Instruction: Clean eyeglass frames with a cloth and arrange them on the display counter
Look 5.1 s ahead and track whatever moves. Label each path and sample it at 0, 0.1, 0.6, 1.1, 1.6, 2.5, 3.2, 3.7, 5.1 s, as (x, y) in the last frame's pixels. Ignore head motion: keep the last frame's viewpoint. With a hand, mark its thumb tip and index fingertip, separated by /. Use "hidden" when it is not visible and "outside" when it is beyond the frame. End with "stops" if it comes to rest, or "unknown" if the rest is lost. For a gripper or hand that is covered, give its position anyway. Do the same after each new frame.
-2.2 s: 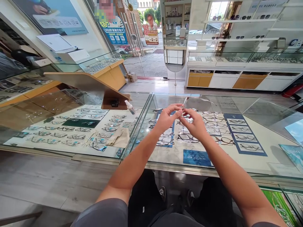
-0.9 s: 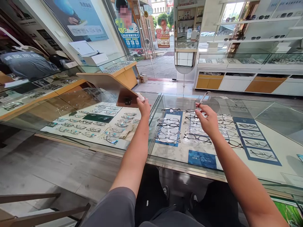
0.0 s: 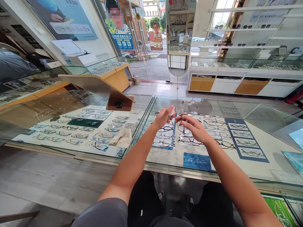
thin metal-framed eyeglasses: (181, 118) (182, 118) (186, 115) (188, 115) (188, 113) (189, 114) (189, 115) (188, 116) (184, 116)
small white spray bottle: (171, 112) (172, 112) (173, 114) (168, 110) (135, 104) (135, 108) stops
beige cleaning cloth: (122, 137) (122, 137) (122, 137) (122, 137) (122, 137) (122, 137) (122, 137) (124, 139) (174, 108)
left hand: (173, 104)/(172, 118) (174, 105)/(172, 118) (176, 108)/(172, 120) (169, 103)/(169, 112) (141, 108)/(139, 106) (126, 117)/(122, 110) (118, 140)/(119, 140) (120, 137)/(120, 138) (171, 101)/(168, 104)
right hand: (181, 122)/(175, 120) (181, 122)/(175, 121) (187, 115)/(181, 112) (189, 113)/(182, 109) (189, 113)/(182, 110) (191, 113)/(184, 109) (189, 114)/(184, 111) (188, 115)/(182, 112) (185, 120)/(179, 122)

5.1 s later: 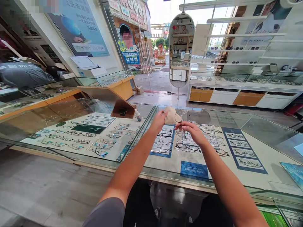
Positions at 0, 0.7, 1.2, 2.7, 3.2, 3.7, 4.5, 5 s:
thin metal-framed eyeglasses: (180, 123) (180, 124) (180, 124) (190, 102) (189, 103) (190, 104) (190, 102) (195, 94)
beige cleaning cloth: (172, 116) (174, 117) (178, 117) (185, 98) (184, 98) (184, 99) (182, 99) (188, 108)
left hand: (170, 110)/(167, 112) (173, 120)/(174, 113) (176, 117)/(179, 121) (191, 101)/(188, 96) (183, 90)/(185, 98) (190, 96)/(187, 97) (178, 87)/(182, 93) (190, 96)/(194, 100)
right hand: (181, 127)/(176, 128) (181, 128)/(175, 128) (180, 129)/(174, 130) (191, 103)/(186, 112) (190, 103)/(185, 113) (189, 104)/(184, 113) (190, 100)/(183, 107) (197, 93)/(189, 92)

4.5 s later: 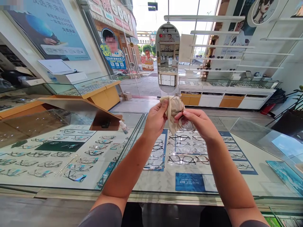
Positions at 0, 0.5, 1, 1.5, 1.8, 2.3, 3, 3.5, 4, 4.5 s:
thin metal-framed eyeglasses: (182, 114) (187, 105) (188, 106) (188, 105) (186, 107) (188, 108) (185, 109) (189, 106) (186, 107) (195, 119)
beige cleaning cloth: (173, 111) (180, 121) (182, 124) (182, 118) (178, 118) (182, 125) (179, 121) (180, 123) (177, 122) (183, 136)
left hand: (168, 98)/(172, 103) (182, 108)/(186, 111) (188, 114)/(190, 114) (192, 118)/(188, 110) (183, 110)/(185, 113) (186, 116)/(189, 115) (183, 109)/(183, 116) (180, 105)/(184, 111) (186, 111)/(184, 112) (189, 128)/(189, 130)
right hand: (182, 112)/(175, 119) (189, 105)/(180, 104) (189, 105)/(180, 106) (189, 104)/(179, 104) (186, 105)/(174, 105) (191, 103)/(180, 104) (186, 106)/(174, 106) (190, 104)/(181, 103) (185, 106)/(176, 106) (200, 111)/(189, 112)

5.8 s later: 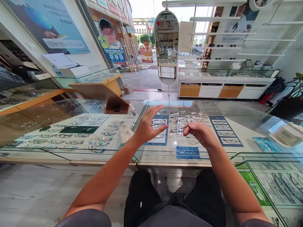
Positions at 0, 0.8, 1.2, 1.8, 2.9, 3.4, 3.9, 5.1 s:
thin metal-framed eyeglasses: (190, 131) (184, 98) (172, 80) (175, 81) (177, 81) (177, 81) (176, 81) (175, 77)
left hand: (168, 125)/(164, 108) (179, 102)/(177, 84) (170, 85)/(160, 72) (172, 86)/(164, 74) (174, 87)/(167, 74) (174, 86)/(165, 74) (173, 86)/(164, 74) (170, 85)/(162, 75)
right hand: (189, 127)/(184, 134) (192, 93)/(181, 103) (180, 91)/(183, 75) (181, 89)/(184, 78) (185, 87)/(188, 77) (183, 86)/(189, 79) (184, 86)/(189, 79) (183, 84)/(188, 74)

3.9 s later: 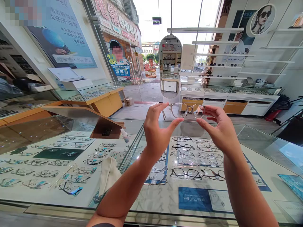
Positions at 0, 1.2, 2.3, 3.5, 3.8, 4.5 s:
left hand: (182, 119)/(171, 104) (177, 115)/(167, 102) (180, 117)/(166, 104) (177, 115)/(165, 103) (177, 115)/(165, 103) (180, 117)/(167, 106)

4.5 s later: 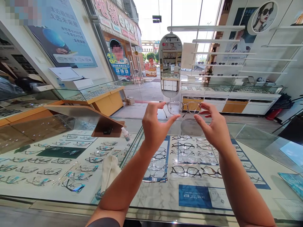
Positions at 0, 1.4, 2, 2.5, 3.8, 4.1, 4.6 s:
thin metal-framed eyeglasses: (183, 108) (181, 106) (181, 108) (182, 107) (187, 115) (188, 117) (187, 118)
left hand: (179, 116)/(167, 104) (177, 113)/(163, 101) (179, 115)/(163, 103) (179, 114)/(163, 102) (185, 121)/(177, 106) (187, 124)/(180, 110) (187, 128)/(180, 108)
right hand: (196, 115)/(199, 104) (192, 117)/(199, 102) (195, 116)/(198, 103) (200, 111)/(200, 103) (195, 117)/(193, 116) (193, 120)/(190, 120) (193, 121)/(190, 124)

